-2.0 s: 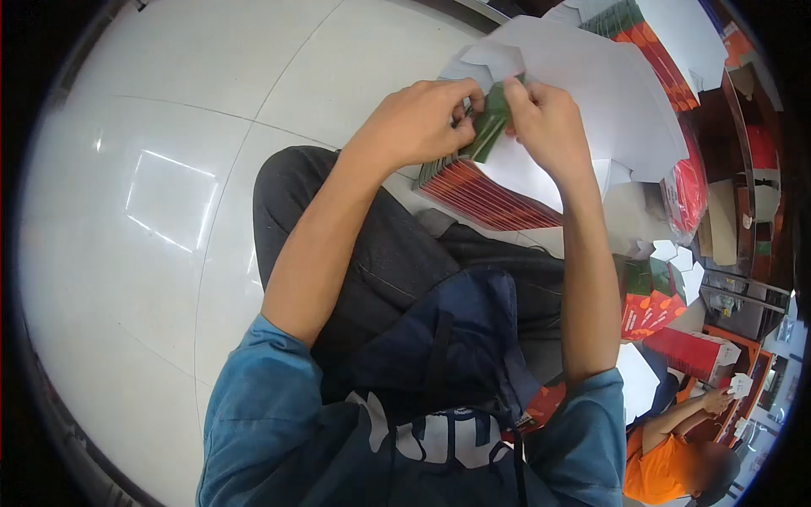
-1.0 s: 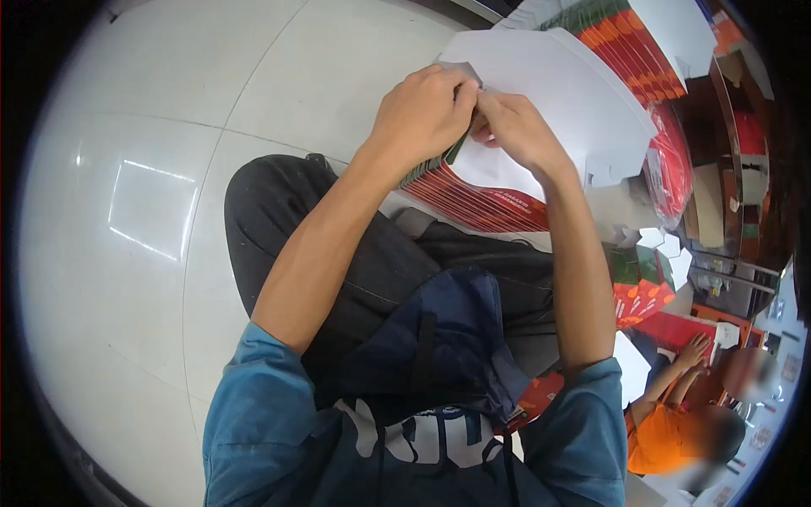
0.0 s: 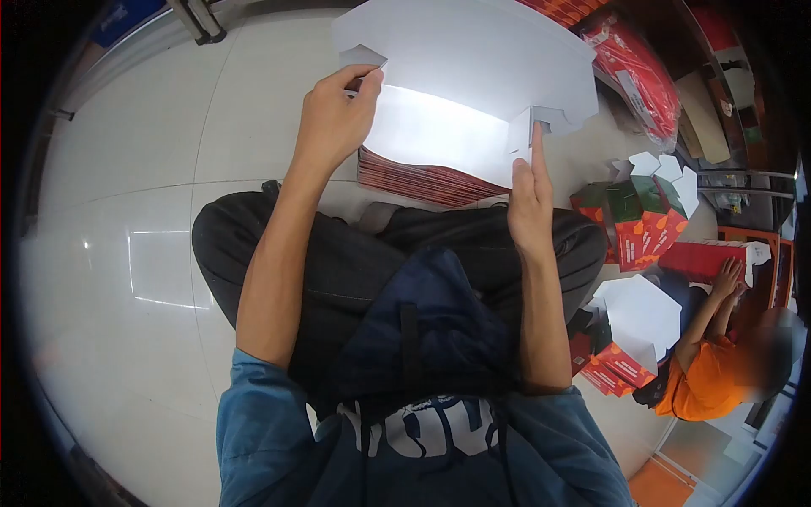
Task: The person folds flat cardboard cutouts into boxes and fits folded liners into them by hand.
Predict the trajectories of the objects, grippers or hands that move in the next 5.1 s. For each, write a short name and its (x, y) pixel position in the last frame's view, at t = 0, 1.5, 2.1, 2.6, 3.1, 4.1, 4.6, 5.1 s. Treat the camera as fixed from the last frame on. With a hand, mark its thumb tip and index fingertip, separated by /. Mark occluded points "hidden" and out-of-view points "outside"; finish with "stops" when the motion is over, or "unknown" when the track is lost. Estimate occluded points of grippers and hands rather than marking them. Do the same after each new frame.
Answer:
red and green cardboard box with white inside: (450, 108) (451, 94) (467, 101) (453, 109) (453, 109) hidden hidden hidden
red and green cardboard box with white inside: (631, 327) (631, 327) (631, 327) (634, 332) (759, 223) (467, 114) (442, 113) (451, 111)
left hand: (377, 75)/(373, 73) (384, 76)/(371, 57) (486, 171)/(481, 157) (374, 81)/(392, 67) (383, 92)/(384, 75) (365, 103)/(369, 76) (366, 105)/(370, 70) (363, 105)/(375, 66)
right hand: (521, 163)/(531, 129) (517, 106)/(514, 118) (536, 119)/(532, 124) (628, 369)/(629, 364) (714, 296)/(721, 279) (473, 181)/(454, 160) (463, 172)/(444, 159) (538, 101)/(549, 95)

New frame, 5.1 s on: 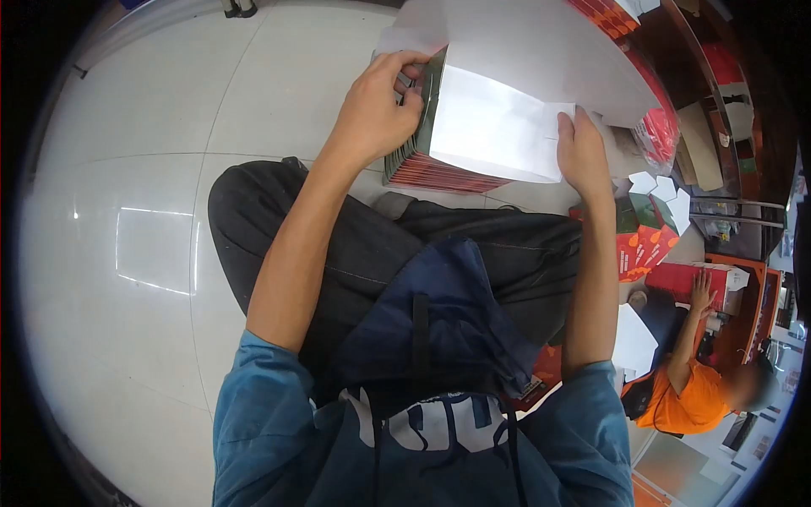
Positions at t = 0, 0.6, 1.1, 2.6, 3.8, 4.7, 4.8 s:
red and green cardboard box with white inside: (501, 108) (511, 106) (510, 104) (501, 102) (503, 89) stops
left hand: (408, 92)/(424, 58) (410, 94)/(420, 62) (409, 93)/(411, 66) (417, 93)/(423, 81) (429, 131)/(423, 81) stops
right hand: (560, 114)/(568, 110) (570, 120)/(574, 122) (563, 116)/(568, 118) (485, 72)/(523, 92) (460, 154)/(472, 153) (440, 143)/(456, 101) (440, 141)/(456, 101)

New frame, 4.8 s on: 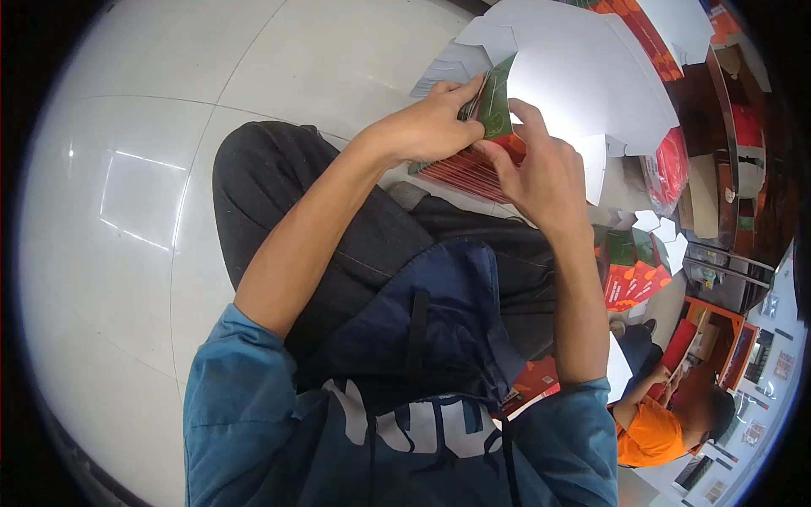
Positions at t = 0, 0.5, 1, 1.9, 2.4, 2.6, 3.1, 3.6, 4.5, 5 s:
red and green cardboard box with white inside: (560, 108) (557, 103) (552, 119) (540, 125) (558, 121) stops
red and green cardboard box with white inside: (618, 368) (618, 368) (618, 368) (618, 368) (618, 368) (618, 368) (617, 383) (638, 425) (636, 395) (643, 137)
left hand: (479, 127)/(475, 81) (476, 124)/(475, 79) (496, 90)/(474, 58) (509, 66)/(489, 63) (481, 45)/(468, 37) (501, 128)/(496, 109) (550, 248)/(555, 231) (635, 441)/(641, 431) (655, 348)/(669, 325) (472, 96)/(483, 65)
right hand: (484, 144)/(509, 108) (492, 146)/(502, 108) (622, 135)/(618, 133) (593, 150)/(571, 158) (622, 180)/(595, 176) (626, 324)/(635, 305) (594, 417)/(595, 411) (611, 445)/(622, 431) (636, 426)/(647, 415) (582, 185)/(570, 152)

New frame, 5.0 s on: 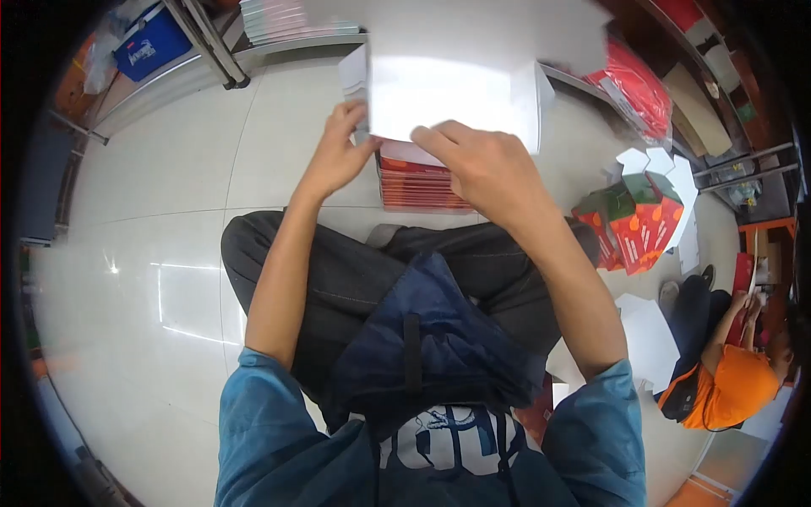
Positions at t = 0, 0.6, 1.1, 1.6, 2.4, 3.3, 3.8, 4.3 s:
red and green cardboard box with white inside: (454, 82) (460, 104) (465, 119) (462, 129) (433, 113) (423, 114) (433, 119) (410, 106)
left hand: (375, 135)/(373, 106) (380, 137)/(380, 113) (380, 143)/(381, 121) (394, 123)/(386, 124) (495, 131)/(467, 133) (484, 135)/(460, 133) (453, 95)/(436, 107) (345, 68)/(335, 70)
right hand: (468, 157)/(429, 137) (461, 165)/(437, 146) (447, 153)/(453, 143) (525, 121)/(535, 129) (483, 151)/(486, 155) (486, 140)/(486, 148) (496, 139)/(487, 149) (490, 132)/(484, 145)

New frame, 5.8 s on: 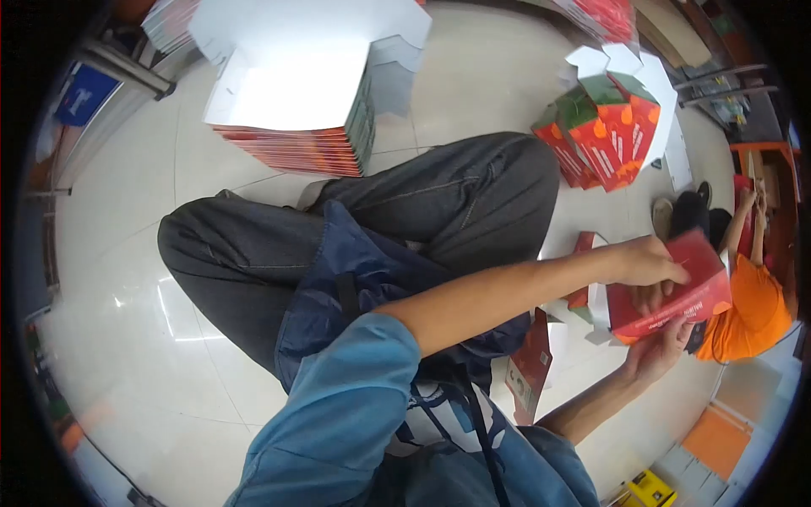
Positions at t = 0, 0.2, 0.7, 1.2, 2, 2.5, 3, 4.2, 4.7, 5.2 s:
red and green cardboard box with white inside: (665, 292) (695, 221) (564, 121) (294, 49) (371, 39) (363, 34) (364, 37) (288, 67) (269, 57) (245, 55)
stack of nested red cardboard boxes: (308, 146) (308, 146) (308, 146) (308, 146) (308, 146) (308, 146) (308, 146) (370, 142) (347, 128) (321, 105)
left hand: (676, 287)/(665, 295) (640, 197)/(643, 202) (429, 113)/(438, 71) (199, 115)/(212, 99) (223, 119)/(222, 99) (224, 126)/(223, 105) (224, 124)/(222, 107) (378, 94)/(363, 71) (340, 89)/(329, 72) (304, 80)/(290, 69)
right hand: (681, 319)/(690, 294) (655, 292)/(665, 281) (582, 221)/(571, 193) (254, 145)/(218, 125) (303, 105)/(286, 97) (243, 137)/(263, 100) (220, 67)/(250, 86) (381, 71)/(387, 69) (345, 88)/(364, 76) (312, 85)/(350, 66)

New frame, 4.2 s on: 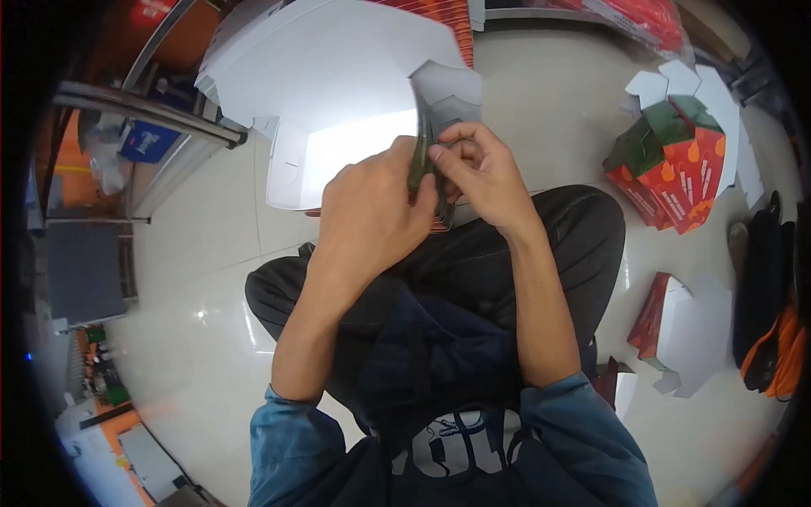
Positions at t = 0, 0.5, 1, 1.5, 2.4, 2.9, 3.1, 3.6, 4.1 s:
red and green cardboard box with white inside: (348, 133) (335, 126) (305, 126) (298, 116) (297, 114) (301, 113) (301, 111) (288, 117) (288, 106)
stack of nested red cardboard boxes: (437, 209) (410, 195) (386, 172) (383, 163) (373, 155) (376, 148) (375, 147) (372, 180) (373, 182)
left hand: (431, 181)/(415, 155) (394, 177)/(382, 158) (358, 168)/(344, 156) (341, 162)/(328, 142) (317, 174)/(325, 137) (313, 180)/(313, 134) (313, 180)/(315, 135) (342, 152)/(323, 139) (350, 111)/(336, 114)
right hand: (433, 150)/(440, 143) (402, 168)/(421, 148) (370, 165)/(406, 136) (360, 150)/(389, 113) (352, 178)/(352, 162) (342, 178)/(343, 172) (344, 178)/(344, 172) (349, 180)/(366, 156) (348, 175)/(372, 129)

